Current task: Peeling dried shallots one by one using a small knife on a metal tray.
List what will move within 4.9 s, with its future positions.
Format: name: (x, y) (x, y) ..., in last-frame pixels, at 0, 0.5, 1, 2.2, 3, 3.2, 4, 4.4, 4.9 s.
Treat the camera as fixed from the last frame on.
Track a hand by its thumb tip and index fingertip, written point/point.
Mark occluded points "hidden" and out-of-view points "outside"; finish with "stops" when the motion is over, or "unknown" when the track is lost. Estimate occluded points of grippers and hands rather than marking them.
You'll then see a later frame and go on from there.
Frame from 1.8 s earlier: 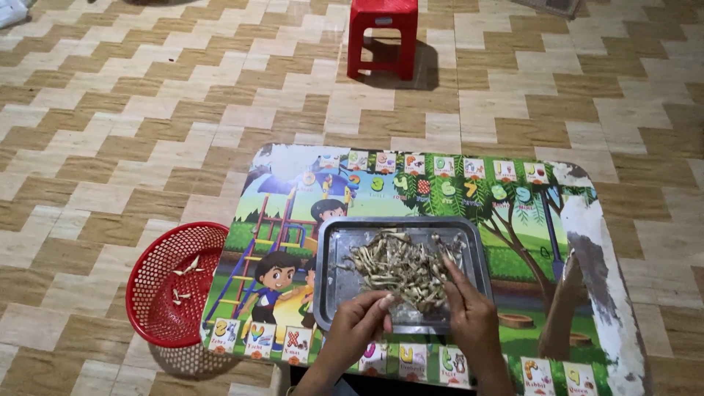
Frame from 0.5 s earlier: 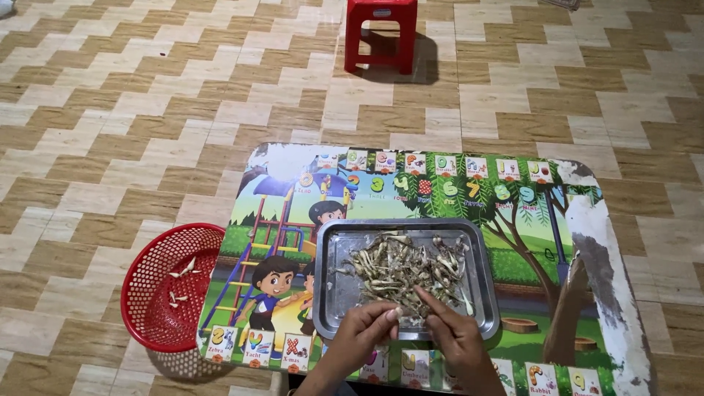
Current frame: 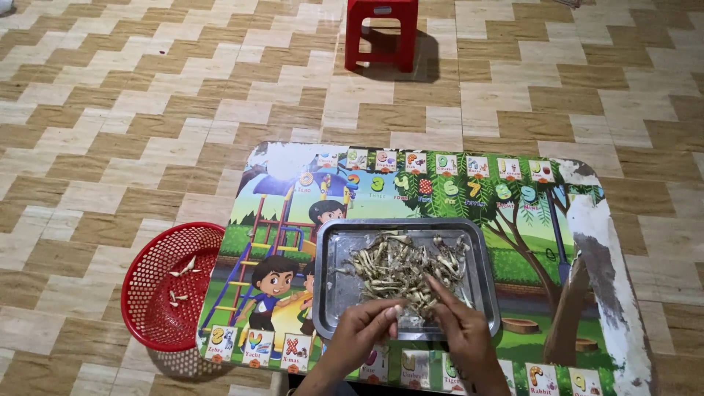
small knife with yellow handle: (429, 278) (397, 296) (396, 301) (432, 275) (409, 292) (401, 301) (412, 300) (406, 302) (404, 300)
left hand: (396, 314)/(406, 301) (401, 319)/(405, 308) (392, 315)/(396, 313) (260, 245)/(246, 248) (390, 322)/(399, 309) (392, 318)/(398, 307) (396, 304)/(402, 300) (400, 316)/(404, 310) (397, 315)/(399, 307)
right hand: (435, 311)/(427, 280) (411, 326)/(402, 294) (410, 329)/(401, 298) (439, 308)/(437, 275) (405, 335)/(409, 289) (409, 333)/(403, 299) (426, 320)/(410, 297) (419, 327)/(408, 300) (414, 330)/(408, 296)

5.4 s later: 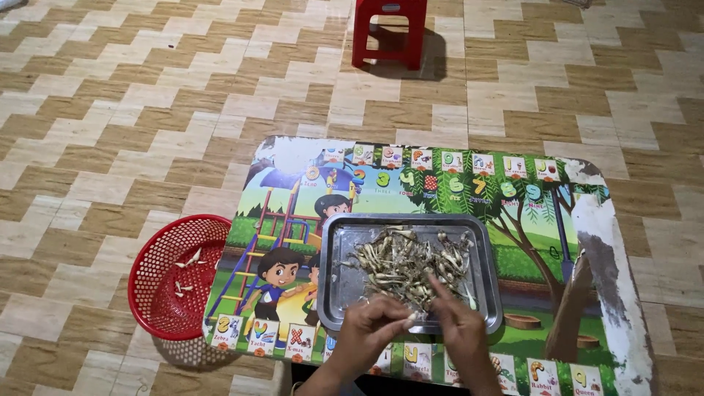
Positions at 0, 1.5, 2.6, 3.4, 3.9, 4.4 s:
small knife with yellow handle: (431, 279) (410, 301) (444, 293) (401, 313) (408, 298) (432, 290)
small dried shallot: (411, 318) (402, 303) hidden (398, 316) (399, 307) (405, 318)
left hand: (407, 323)/(409, 323) (401, 311)/(406, 298) (109, 125)/(109, 121) (397, 323)/(405, 321) (399, 311)/(406, 303) (405, 324)/(411, 320)
right hand: (437, 303)/(432, 278) (418, 327)/(409, 294) (448, 318)/(444, 288) (414, 336)/(401, 306) (416, 327)/(407, 291) (438, 315)/(428, 288)

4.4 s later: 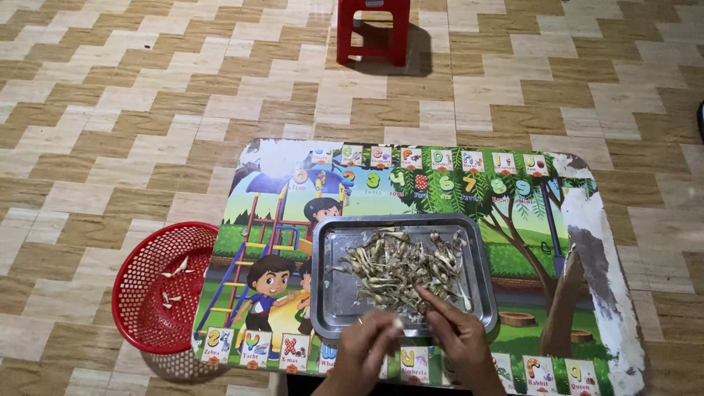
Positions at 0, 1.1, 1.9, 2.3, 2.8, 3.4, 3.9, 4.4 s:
small knife with yellow handle: (422, 293) (425, 280) (398, 315) (417, 300) (432, 290) (412, 298) (406, 300) (401, 307)
small dried shallot: (397, 323) (392, 324) (390, 314) (390, 316) (391, 310) (393, 312) (391, 308) (400, 314)
left hand: (397, 330)/(403, 325) (392, 331)/(395, 331) (383, 324)/(388, 320) (390, 325)/(395, 318) (389, 318)/(396, 311) (392, 320)/(402, 311) (393, 317)/(403, 300) (394, 321)/(393, 339)
right hand: (430, 318)/(419, 291) (428, 302)/(426, 276) (410, 338)/(393, 309) (423, 321)/(413, 296) (437, 314)/(431, 284) (425, 326)/(409, 294) (417, 331)/(405, 294) (415, 335)/(397, 301)

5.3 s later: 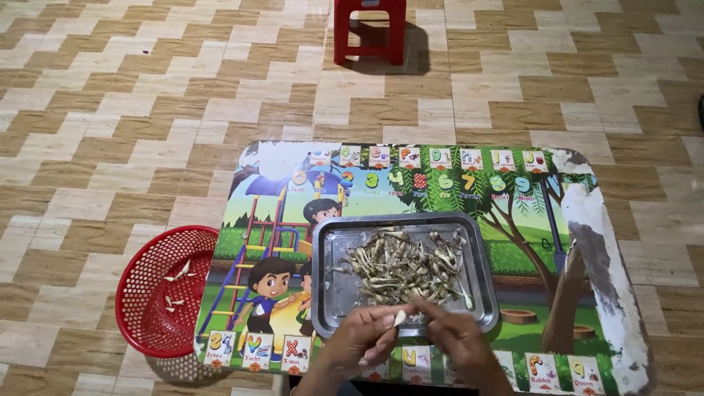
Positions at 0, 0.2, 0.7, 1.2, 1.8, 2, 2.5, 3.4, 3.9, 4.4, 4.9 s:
small knife with yellow handle: (418, 304) (419, 302) (402, 306) (401, 305) (437, 297) (409, 293) (400, 294) (394, 294) (405, 302) (435, 300) (422, 283)
small dried shallot: (399, 318) (398, 313) (396, 314) (395, 313) (385, 283) (390, 286) (391, 297) (391, 298) (392, 299) (407, 315) (397, 302)
left hand: (388, 318)/(413, 309) (388, 315)/(409, 305) (394, 320)/(408, 312) (394, 317)/(407, 311) (385, 290)/(397, 275) (387, 295)/(401, 279) (388, 301)/(402, 297) (390, 308)/(396, 294) (386, 310)/(392, 296) (399, 321)/(422, 303) (397, 313)/(401, 299)
right hand: (432, 324)/(413, 297) (437, 326)/(416, 295) (421, 334)/(406, 305) (416, 334)/(403, 303) (448, 297)/(437, 294) (421, 326)/(416, 277) (416, 321)/(402, 286) (411, 323)/(400, 292) (419, 327)/(405, 299) (418, 306)/(409, 300) (425, 299)/(419, 287)

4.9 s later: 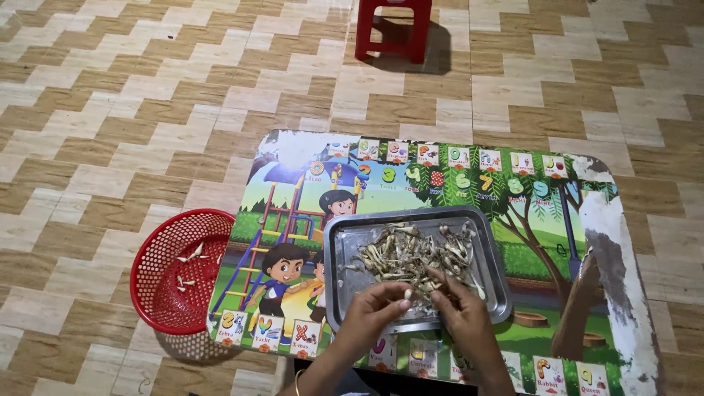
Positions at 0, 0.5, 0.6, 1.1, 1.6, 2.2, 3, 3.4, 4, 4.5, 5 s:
small knife with yellow handle: (433, 277) (433, 274) (432, 274) (406, 282) (404, 286) (435, 297) (449, 287) (419, 276) (395, 282) (396, 287) (396, 293)
small dried shallot: (408, 294) (398, 269) (402, 273) (401, 284) (401, 280) (397, 282) (391, 290) (394, 274) (391, 288) (389, 290) (389, 298)
left hand: (407, 305)/(412, 292) (399, 281)/(403, 261) (403, 283)/(407, 266) (405, 290)/(410, 275) (404, 293)/(409, 275) (397, 291)/(407, 270) (394, 297)/(404, 276) (394, 284)/(396, 271) (395, 291)/(400, 275) (395, 292)/(405, 279) (393, 301)/(399, 302)
right hand: (436, 293)/(430, 282) (441, 300)/(433, 266) (445, 304)/(431, 267) (423, 312)/(411, 278) (420, 317)/(410, 284) (446, 303)/(429, 277) (443, 297)/(436, 268) (429, 306)/(418, 267) (412, 315)/(402, 278) (416, 318)/(404, 280) (419, 319)/(402, 292)

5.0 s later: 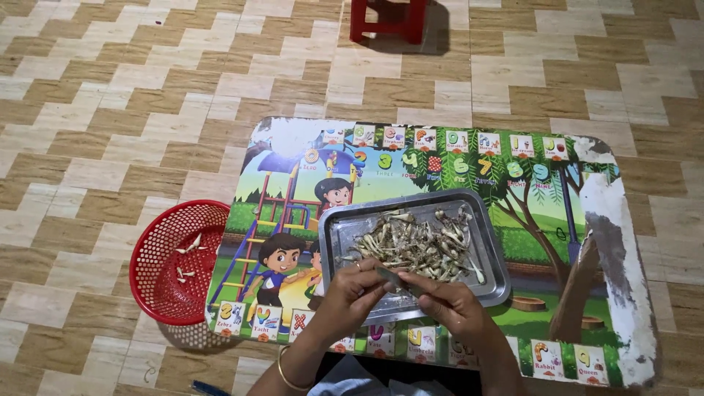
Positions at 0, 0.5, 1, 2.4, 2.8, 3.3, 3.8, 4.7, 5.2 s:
small knife with yellow handle: (396, 279) (450, 271) (443, 277) (471, 262) (412, 283) (425, 272) (433, 262) (454, 274) (452, 290)
small dried shallot: (389, 285) (388, 262) (415, 297) (420, 284) (410, 286) (400, 270) (396, 269) (397, 274) (412, 286)
left hand: (394, 287)/(400, 288) (387, 267)/(399, 248) (412, 295)/(411, 266) (413, 290)/(422, 283) (402, 293)/(411, 288) (391, 276)/(404, 265) (390, 275)/(407, 261) (398, 282)/(406, 265) (409, 295)/(405, 289)
right hand: (420, 305)/(403, 279) (454, 269)/(439, 276) (417, 301)/(412, 290) (454, 272)/(442, 282) (424, 303)/(409, 272) (438, 283)/(413, 261) (447, 280)/(431, 254) (431, 290)/(430, 298) (423, 300)/(416, 298)

